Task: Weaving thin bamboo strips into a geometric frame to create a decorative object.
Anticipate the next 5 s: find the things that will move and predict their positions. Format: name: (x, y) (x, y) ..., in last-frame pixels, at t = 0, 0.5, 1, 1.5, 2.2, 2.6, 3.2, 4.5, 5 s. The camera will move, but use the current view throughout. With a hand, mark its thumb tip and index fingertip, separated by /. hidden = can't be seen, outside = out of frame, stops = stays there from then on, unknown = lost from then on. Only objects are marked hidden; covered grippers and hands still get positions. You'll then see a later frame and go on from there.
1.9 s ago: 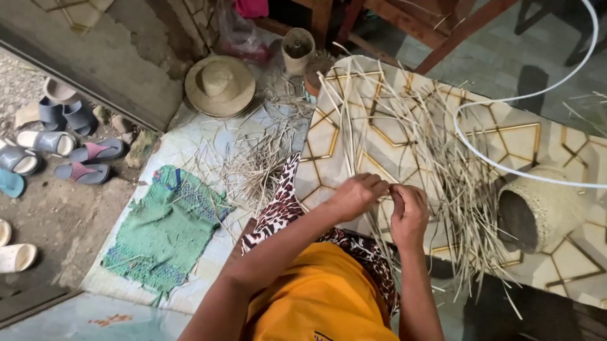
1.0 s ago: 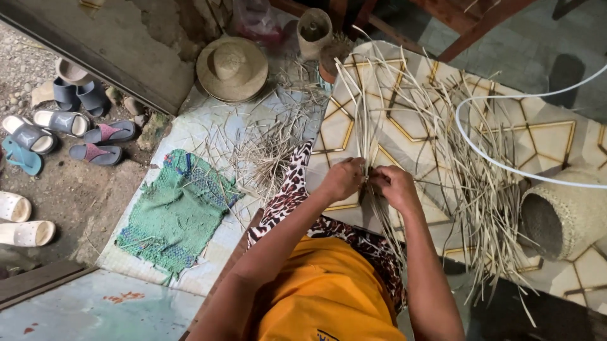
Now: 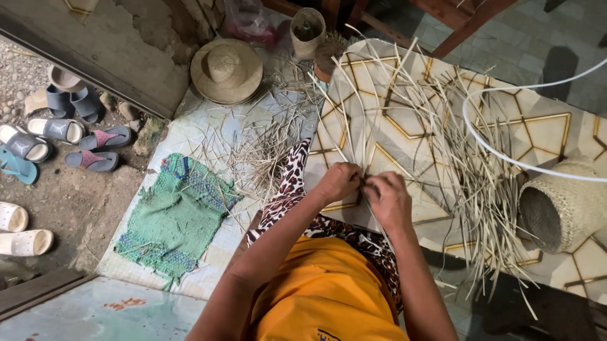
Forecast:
left hand: (356, 179)/(358, 179) (355, 181)/(360, 180) (353, 182)/(358, 180) (359, 182)/(357, 179) (360, 181)/(358, 178) (359, 179)/(357, 179) (360, 182)/(357, 178) (364, 167)/(357, 170) (358, 167)/(356, 166)
right hand: (365, 190)/(369, 183) (368, 176)/(366, 183) (369, 168)/(370, 162) (366, 177)/(368, 172) (370, 191)/(373, 186) (370, 176)/(367, 179) (370, 187)/(378, 192) (369, 186)/(373, 174) (375, 184)/(377, 173)

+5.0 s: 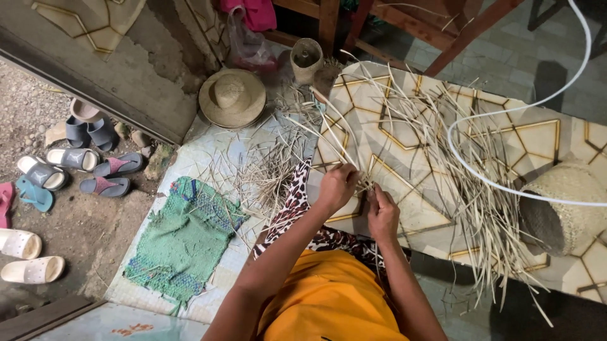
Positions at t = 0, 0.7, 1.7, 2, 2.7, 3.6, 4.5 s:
bundle of interwoven bamboo strips: (365, 182) (368, 187) (364, 185) (363, 192) (369, 199) (373, 202) (389, 204)
left hand: (358, 177)/(356, 176) (355, 200)/(352, 201) (366, 165)/(370, 168) (364, 159)/(368, 173) (334, 109)/(341, 118) (368, 204)/(372, 199) (372, 206)/(392, 202)
right hand: (375, 192)/(376, 182) (370, 193)/(374, 180) (361, 201)/(365, 189) (363, 198)/(361, 199) (379, 213)/(378, 201) (405, 257)/(402, 235) (456, 220)/(455, 217)

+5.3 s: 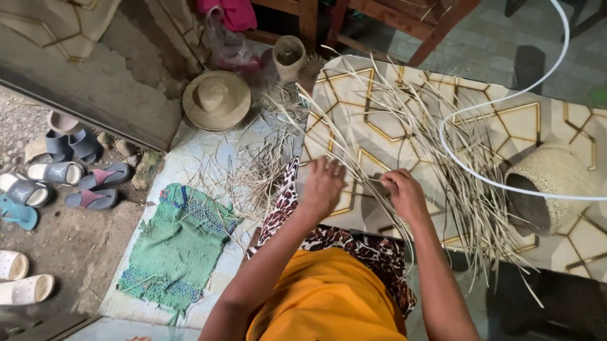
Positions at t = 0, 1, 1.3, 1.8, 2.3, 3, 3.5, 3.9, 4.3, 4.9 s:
left hand: (343, 186)/(342, 171) (360, 185)/(362, 180) (360, 185)/(362, 182) (361, 185)/(361, 185) (361, 184)/(361, 186) (355, 188)/(358, 187) (356, 187)/(352, 190) (358, 191)/(354, 191) (359, 188)/(355, 188) (356, 188)/(355, 185)
right hand: (383, 183)/(382, 180) (371, 181)/(369, 178) (365, 179)/(364, 173) (368, 194)/(369, 189) (372, 193)/(374, 188) (366, 177)/(363, 179) (357, 179)/(359, 175) (366, 199)/(364, 192) (366, 194)/(367, 191) (366, 182)/(360, 181)

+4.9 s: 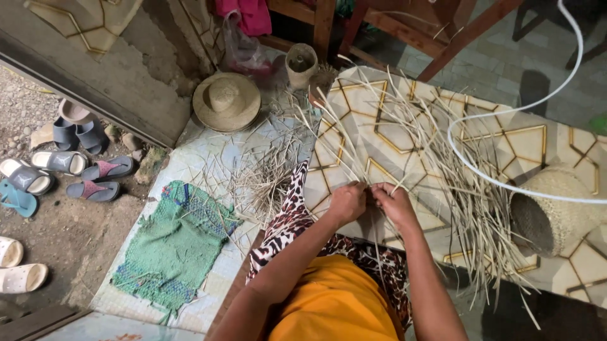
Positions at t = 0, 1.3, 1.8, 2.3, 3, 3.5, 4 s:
right hand: (376, 190)/(369, 189) (372, 203)/(376, 200) (374, 196)/(375, 195) (379, 196)/(380, 195) (367, 192)/(376, 195) (378, 198)/(381, 200) (377, 203)/(374, 206)

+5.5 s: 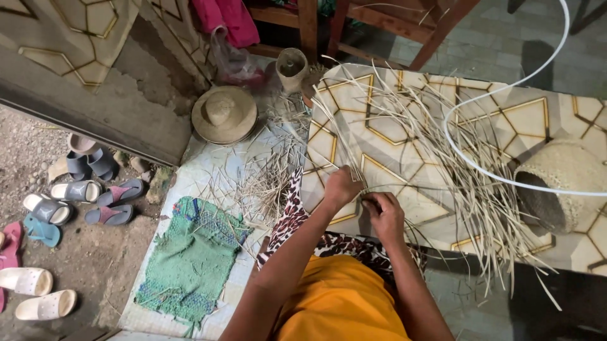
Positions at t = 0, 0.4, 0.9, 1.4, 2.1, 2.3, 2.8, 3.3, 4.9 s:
left hand: (362, 185)/(350, 180) (357, 183)/(357, 178) (362, 187)/(358, 189) (360, 186)/(360, 186) (359, 191)/(355, 191) (359, 190)/(354, 191) (362, 192)/(357, 191) (361, 188)/(354, 188) (330, 101)/(319, 90)
right hand: (365, 199)/(367, 194) (364, 200)/(368, 194) (365, 200)/(373, 187) (354, 200)/(358, 197) (375, 191)/(376, 188) (375, 190)/(374, 184) (369, 193)/(370, 186) (427, 209)/(426, 223) (370, 207)/(379, 204)

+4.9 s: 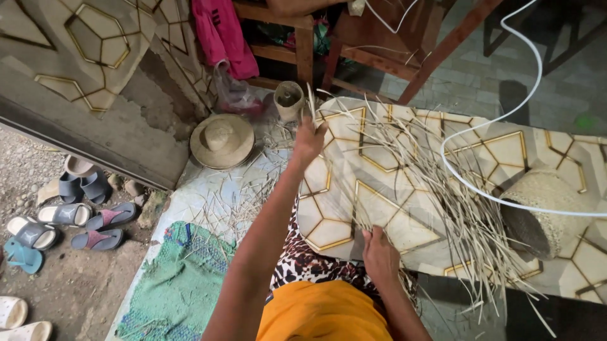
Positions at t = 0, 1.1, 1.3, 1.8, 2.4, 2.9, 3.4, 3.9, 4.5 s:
single thin bamboo strip: hidden hidden hidden hidden (414, 219) (404, 215) (404, 222) (418, 224) (422, 234)
left hand: (326, 133)/(316, 123) (373, 228)/(377, 212) (371, 225)/(376, 214) (373, 225)/(375, 214) (374, 225)/(376, 216) (389, 222)/(407, 210) (389, 226)/(403, 218) (373, 218)/(383, 218) (367, 226)/(364, 231)
right hand: (364, 234)/(373, 231) (380, 246)/(380, 237) (424, 239)/(424, 235) (438, 216)/(442, 214) (422, 222)/(421, 219) (404, 224)/(404, 221) (398, 228)/(399, 226) (457, 235)/(459, 232) (486, 232)/(492, 228)

